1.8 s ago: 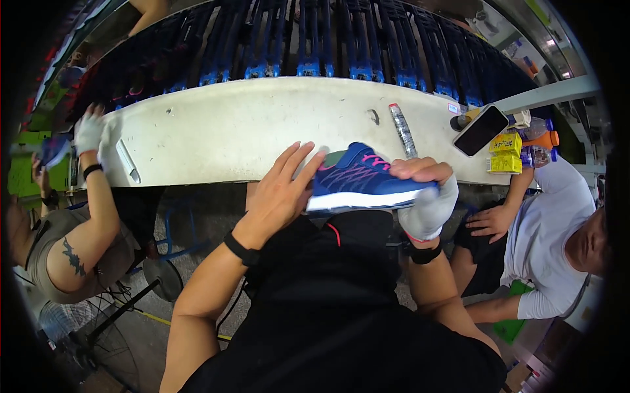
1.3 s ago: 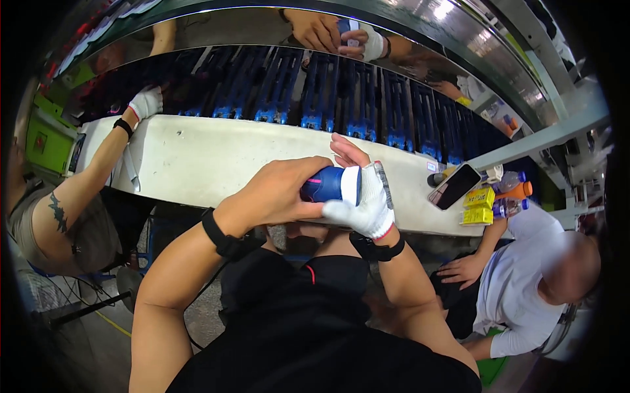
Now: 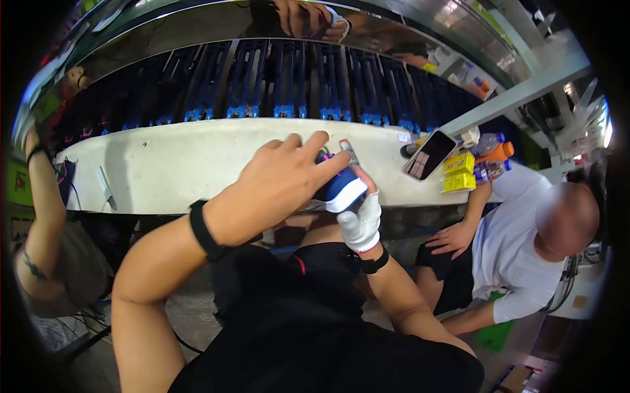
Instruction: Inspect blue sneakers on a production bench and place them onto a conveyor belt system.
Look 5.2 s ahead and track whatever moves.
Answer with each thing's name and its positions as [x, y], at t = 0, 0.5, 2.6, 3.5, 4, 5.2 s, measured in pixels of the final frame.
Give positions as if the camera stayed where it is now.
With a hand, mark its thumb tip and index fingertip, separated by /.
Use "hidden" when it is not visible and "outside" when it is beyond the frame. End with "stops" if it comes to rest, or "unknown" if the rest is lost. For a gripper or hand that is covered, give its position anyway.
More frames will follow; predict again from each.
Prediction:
blue sneaker with pink laces and white sole: [338, 187] [286, 204] [359, 178] [353, 177] [354, 183] [372, 164]
left hand: [303, 197]/[336, 149] [277, 235]/[283, 185] [295, 346]/[324, 296] [334, 328]/[347, 278] [346, 253]/[341, 235] [262, 174]/[250, 181]
right hand: [338, 212]/[353, 168] [288, 227]/[301, 216] [365, 196]/[399, 161] [349, 203]/[384, 163] [344, 212]/[379, 171] [370, 184]/[405, 146]

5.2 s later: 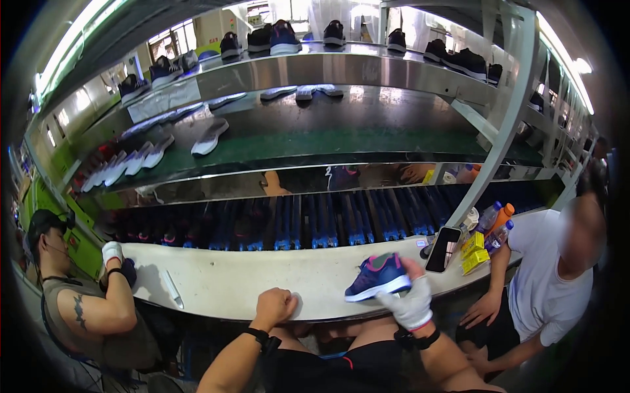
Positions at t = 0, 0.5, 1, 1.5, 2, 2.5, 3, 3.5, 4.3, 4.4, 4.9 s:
blue sneaker with pink laces and white sole: [379, 278] [399, 22] [387, 38] [387, 38] [387, 38] [387, 38] [387, 38] [387, 38] hidden hidden hidden
blue sneaker upper with pink laces: hidden hidden hidden [245, 227] [313, 279] [273, 296] [299, 300] [332, 303] [321, 306] stops
white shoe sole: [210, 137] [210, 137] [210, 137] [210, 137] [210, 137] [210, 137] [215, 135] [234, 152] [330, 325] [326, 323] [323, 320]
left hand: [294, 298]/[284, 303] [289, 298]/[280, 303] [285, 295]/[277, 299] [260, 229]/[243, 208] [302, 286]/[299, 260] [308, 306]/[315, 289] [336, 316]/[339, 298] [339, 317]/[343, 300] [319, 328]/[310, 325] [324, 331]/[312, 326] [328, 332]/[309, 329]
right hand: [379, 294]/[403, 256] [381, 54]/[403, 35] [350, 140]/[363, 134] [351, 138]/[364, 136] [351, 140]/[365, 136] [252, 158]/[262, 153] [207, 170]/[217, 156] [255, 174]/[259, 171] [337, 333]/[344, 322] [330, 334]/[341, 322] [329, 331]/[347, 321]

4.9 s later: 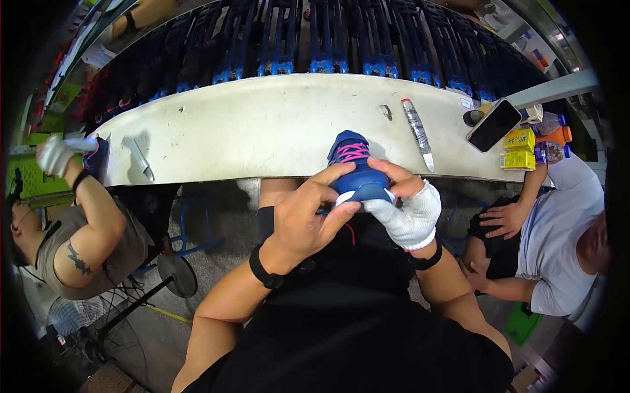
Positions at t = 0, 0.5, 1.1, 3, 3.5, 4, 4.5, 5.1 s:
blue sneaker upper with pink laces: [354, 167] [329, 169] [308, 173] [321, 133] [360, 131] [374, 168] [304, 188] [303, 175]
white shoe sole: [362, 196] [333, 196] [314, 194] [358, 126] [379, 125] [394, 172] [311, 209] [310, 193]
left hand: [360, 206]/[333, 200] [342, 216]/[333, 145] [311, 206]/[293, 165] [320, 166]/[309, 115] [348, 163]/[336, 121] [347, 185]/[375, 140] [310, 231]/[301, 171] [285, 233]/[256, 171]
right hand: [361, 205]/[387, 191] [321, 207]/[349, 194] [334, 193]/[350, 186] [365, 114]/[355, 94] [383, 115]/[364, 95] [382, 173]/[383, 122] [330, 201]/[337, 169] [343, 174]/[342, 144]

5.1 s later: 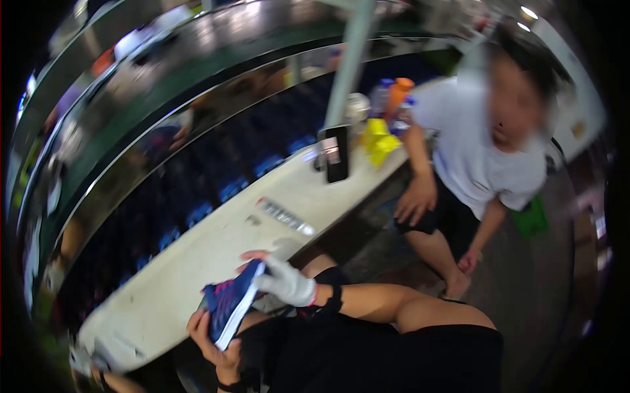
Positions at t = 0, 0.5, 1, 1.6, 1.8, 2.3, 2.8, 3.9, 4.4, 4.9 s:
blue sneaker upper with pink laces: [228, 300] [275, 23] outside outside outside outside outside outside outside hidden
white shoe sole: [241, 308] [258, 78] outside outside outside outside outside outside outside hidden
blue sneaker upper with pink laces: hidden hidden hidden hidden hidden [192, 240] [203, 266] [203, 266] [235, 239] [239, 280]
white shoe sole: hidden [68, 171] [68, 171] [68, 171] [68, 171] [68, 171] [68, 171] [201, 216] [285, 241] [275, 284]
left hand: [241, 341]/[201, 312] [209, 280]/[192, 269] [200, 282]/[188, 270] [152, 226]/[141, 225] [150, 228]/[131, 225] [168, 247]/[174, 252] [184, 301]/[184, 304] [174, 287]/[175, 291] [243, 242]/[233, 220] [252, 293]/[239, 276]
right hand: [252, 283]/[244, 262] [262, 86]/[393, 15] [168, 70]/[178, 41] [179, 84]/[187, 80] [173, 80]/[181, 78] [178, 82]/[185, 78] [175, 97]/[196, 83] [249, 257]/[240, 256] [303, 253]/[303, 244] [295, 271]/[290, 259]

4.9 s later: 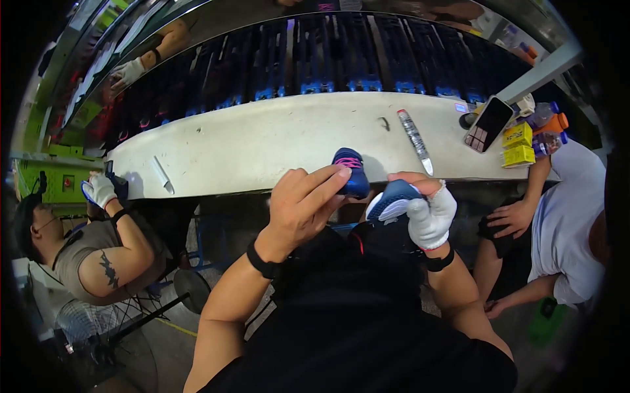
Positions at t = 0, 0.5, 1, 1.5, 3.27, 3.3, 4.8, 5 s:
blue sneaker upper with pink laces: [349, 173] [345, 166] [348, 166] [351, 164] [320, 182] [310, 186] [310, 183] [365, 186]
white shoe sole: [392, 201] [359, 200] [360, 192] [356, 185] [322, 200] [314, 201] [314, 204] [364, 211]
left hand: [340, 194]/[348, 169] [347, 199]/[334, 189] [356, 204]/[333, 194] [351, 196]/[330, 185] [313, 204]/[296, 207] [294, 206]/[282, 212] [303, 221]/[293, 167] [350, 216]/[358, 180]
right hand: [410, 201]/[403, 185] [370, 207]/[375, 194] [359, 208]/[383, 189] [358, 198]/[381, 185] [331, 215]/[340, 193] [317, 220]/[323, 193] [336, 204]/[348, 188] [362, 232]/[388, 169]

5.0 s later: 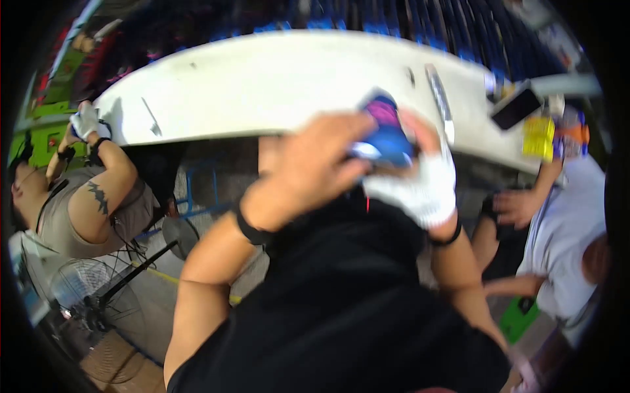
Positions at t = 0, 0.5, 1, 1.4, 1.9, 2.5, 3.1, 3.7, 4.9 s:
blue sneaker upper with pink laces: [382, 131] [392, 124] [390, 130] [339, 121] [342, 84] [410, 122] [329, 116] hidden hidden
white shoe sole: [379, 159] [399, 153] [392, 157] [367, 127] [384, 82] [425, 117] [333, 141] hidden hidden
left hand: [358, 166]/[372, 125] [386, 159]/[379, 141] [361, 158]/[362, 132] [340, 141]/[342, 87] [344, 110]/[335, 62] [403, 141]/[398, 95] [328, 153]/[322, 103] unknown
right hand: [368, 185]/[403, 119] [382, 169]/[408, 125] [396, 179]/[412, 139] [383, 112]/[385, 89] [407, 62]/[389, 44] [422, 99]/[414, 71] [348, 146]/[363, 120] [466, 101]/[507, 112] [471, 100]/[512, 113]

